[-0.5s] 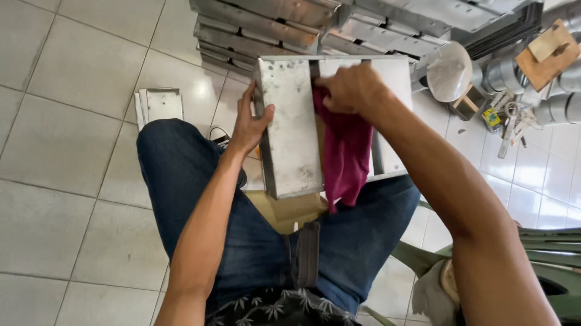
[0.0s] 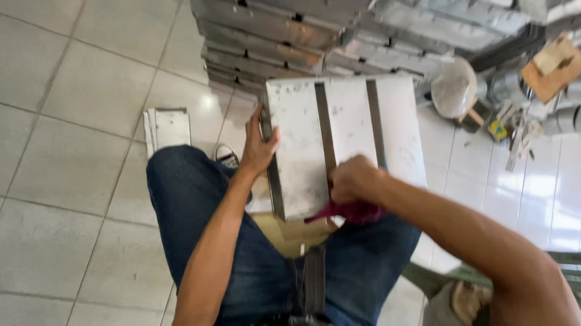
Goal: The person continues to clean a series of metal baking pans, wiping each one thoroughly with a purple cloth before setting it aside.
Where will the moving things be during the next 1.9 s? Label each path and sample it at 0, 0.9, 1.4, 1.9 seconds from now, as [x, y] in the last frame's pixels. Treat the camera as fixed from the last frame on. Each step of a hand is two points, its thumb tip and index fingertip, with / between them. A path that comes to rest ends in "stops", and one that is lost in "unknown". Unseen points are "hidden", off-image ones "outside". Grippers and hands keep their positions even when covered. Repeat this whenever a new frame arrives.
three-section metal baking pan: [347, 145] [337, 135] [336, 141] [344, 144]
purple cloth: [350, 210] [381, 167] [371, 133] [371, 162]
left hand: [283, 137]/[263, 113] [271, 125]/[261, 106] [272, 131]/[257, 112] [272, 133]/[256, 114]
right hand: [332, 188]/[341, 181] [379, 145]/[383, 137] [369, 112]/[368, 97] [352, 129]/[372, 102]

